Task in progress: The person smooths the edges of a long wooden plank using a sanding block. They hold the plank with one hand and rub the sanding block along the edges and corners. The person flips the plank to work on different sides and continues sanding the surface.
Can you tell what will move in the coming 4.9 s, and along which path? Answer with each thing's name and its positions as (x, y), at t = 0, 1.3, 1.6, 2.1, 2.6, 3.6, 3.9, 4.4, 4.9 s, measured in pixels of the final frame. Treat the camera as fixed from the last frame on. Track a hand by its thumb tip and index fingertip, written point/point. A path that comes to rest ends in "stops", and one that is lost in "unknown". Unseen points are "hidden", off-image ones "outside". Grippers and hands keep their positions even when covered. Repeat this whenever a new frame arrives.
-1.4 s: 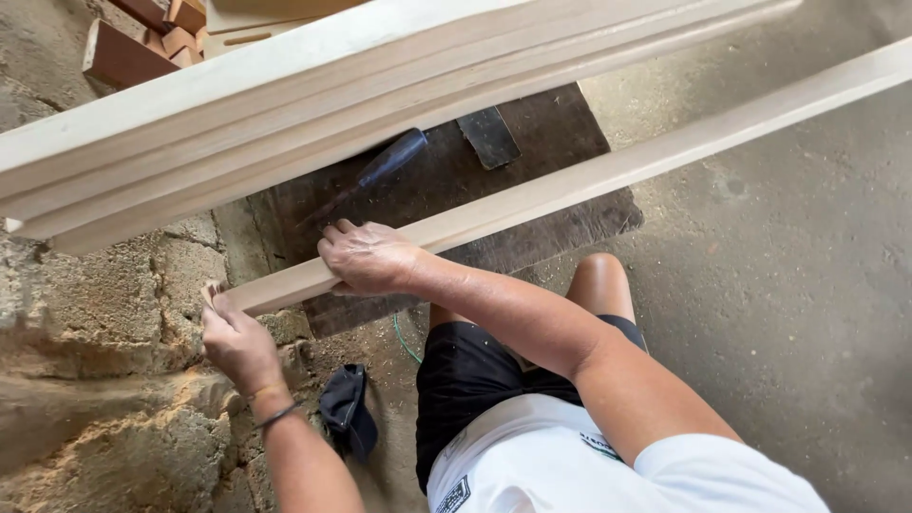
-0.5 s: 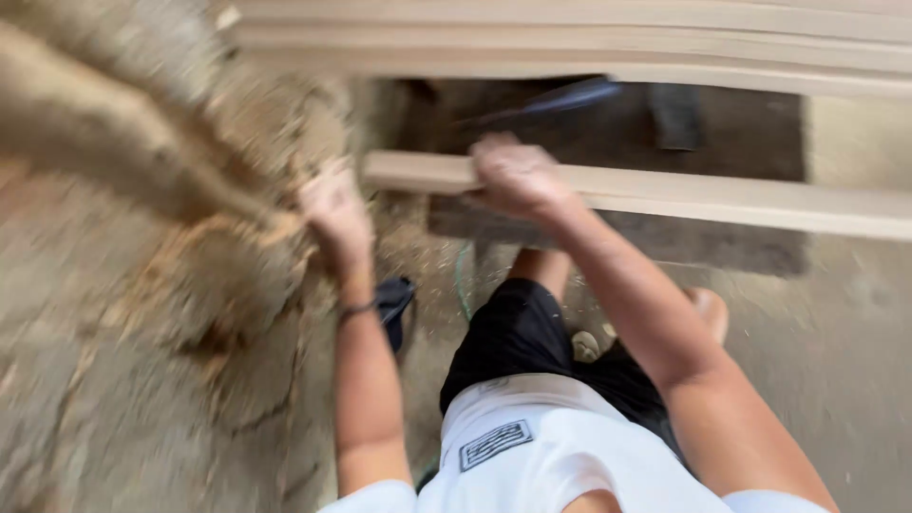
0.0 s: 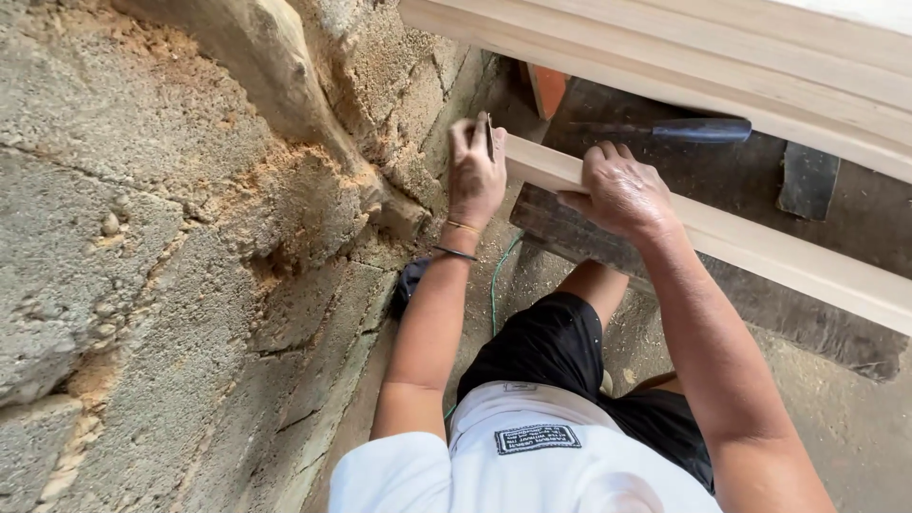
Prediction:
long wooden plank with slots: (734, 238) (727, 238) (748, 245) (835, 274) (865, 284) (740, 246) (724, 236) (720, 233) (716, 232)
folded sandpaper piece: (487, 135) (493, 133) (490, 111) (497, 127) (480, 142) hidden hidden (473, 132) (501, 180)
left hand: (502, 133)/(485, 116) (495, 126)/(493, 112) (498, 114)/(499, 112) (509, 134)/(504, 112) (494, 137)/(494, 131) (508, 187)/(507, 161) (517, 167)/(504, 136) (484, 141)/(466, 112) (498, 180)/(481, 146)

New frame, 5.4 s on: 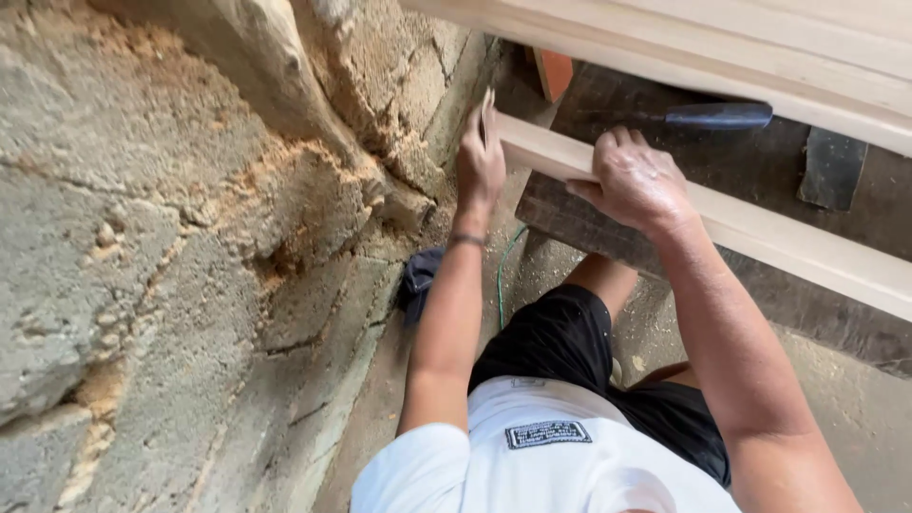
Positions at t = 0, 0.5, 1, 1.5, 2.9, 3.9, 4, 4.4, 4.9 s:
long wooden plank with slots: (734, 224) (832, 251) (895, 273) (864, 265) (904, 278) (905, 280) (900, 281) (799, 270) (729, 233)
folded sandpaper piece: (489, 111) (481, 116) (501, 104) (511, 109) (483, 124) (481, 89) (484, 87) (476, 93) (467, 101)
left hand: (487, 105)/(486, 88) (501, 117)/(493, 111) (517, 109)/(505, 117) (532, 109)/(518, 98) (506, 124)/(498, 119) (495, 87)/(493, 95) (500, 81)/(500, 84) (477, 97)/(473, 79) (472, 116)/(461, 85)
right hand: (574, 188)/(609, 157) (572, 193)/(603, 163) (579, 193)/(608, 158) (579, 170)/(612, 152) (624, 200)/(655, 156) (624, 190)/(660, 159) (621, 188)/(655, 156) (587, 200)/(609, 156) (582, 198)/(603, 135)

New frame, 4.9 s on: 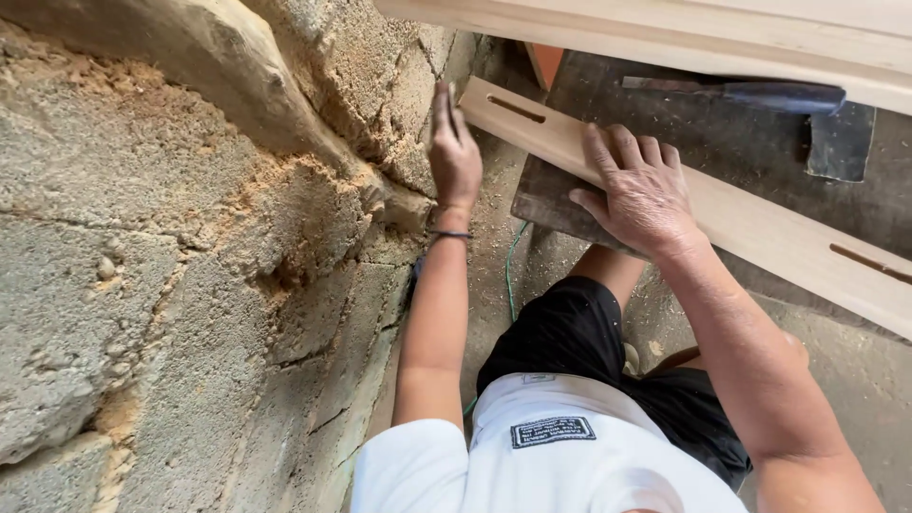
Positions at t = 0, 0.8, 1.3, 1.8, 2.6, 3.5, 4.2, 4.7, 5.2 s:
long wooden plank with slots: (727, 217) (763, 253) (833, 221) (763, 210) (639, 212) (721, 242) (644, 258) (614, 266) (614, 265)
folded sandpaper piece: (452, 103) (436, 132) (408, 183) (407, 195) (610, 150) stops
blue-handled chisel: (741, 91) (741, 91) (741, 91) (741, 91) (729, 86) (632, 242) (623, 289) (529, 305) (527, 305)
left hand: (458, 118)/(444, 87) (442, 130)/(443, 125) (419, 175)/(416, 158) (434, 196)/(431, 170) (433, 160)/(442, 147) (500, 235)/(497, 217) (515, 288)/(514, 238) (508, 296)/(508, 236) (510, 293)/(510, 236)
right hand: (573, 192)/(590, 126) (566, 218)/(574, 177) (573, 221)/(582, 177) (636, 139)/(640, 107) (717, 73)/(708, 42) (631, 221)/(620, 194) (618, 280)/(610, 243) (534, 314)/(513, 280) (528, 306)/(504, 278)

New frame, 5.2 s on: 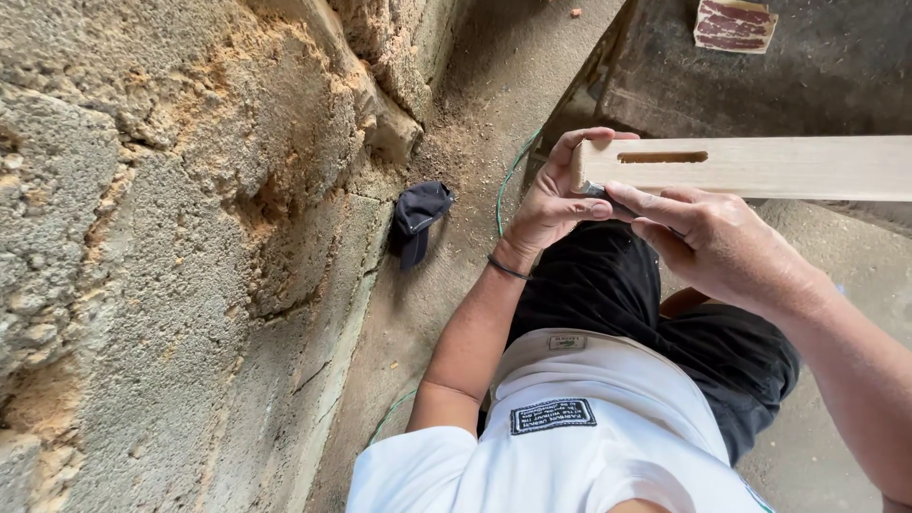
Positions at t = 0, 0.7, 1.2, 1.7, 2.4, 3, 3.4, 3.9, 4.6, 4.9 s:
blue-handled chisel: (648, 222) (694, 216) (711, 218) (699, 209) (689, 296) (674, 300) (670, 307) (666, 305) (656, 301) (646, 289)
left hand: (607, 211)/(606, 136) (610, 206)/(603, 140) (612, 204)/(605, 140) (602, 191)/(606, 138) (600, 213)/(602, 137) (598, 205)/(605, 137) (601, 213)/(601, 128) (597, 195)/(600, 129) (592, 186)/(601, 129) (590, 177)/(601, 131)
right hand: (636, 227)/(605, 190) (638, 216)/(603, 182) (646, 211)/(602, 180) (622, 200)/(581, 168) (623, 229)/(587, 195) (612, 227)/(579, 189) (609, 232)/(586, 192) (606, 226)/(585, 188) (599, 217)/(580, 177) (599, 204)/(577, 180)

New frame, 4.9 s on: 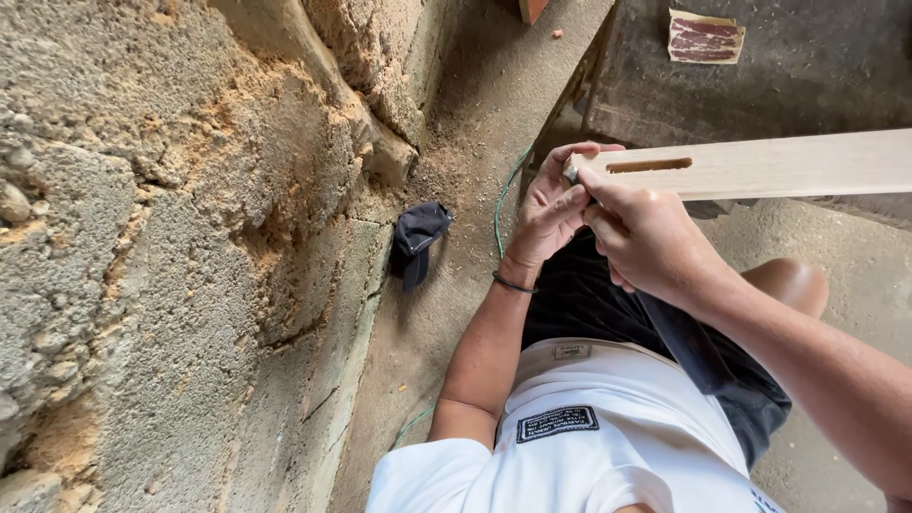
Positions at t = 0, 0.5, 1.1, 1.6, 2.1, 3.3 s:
blue-handled chisel: (648, 292) (654, 302) (638, 279) (658, 316) (658, 322) (659, 308)
left hand: (585, 188)/(592, 143) (589, 197)/(593, 142) (575, 166)/(591, 147) (588, 213)/(594, 144) (603, 230)/(596, 144) (594, 206)/(591, 141)
right hand: (595, 212)/(573, 191) (597, 225)/(576, 195) (584, 195)/(570, 165) (608, 244)/(588, 204) (608, 245)/(586, 201) (603, 226)/(579, 193)

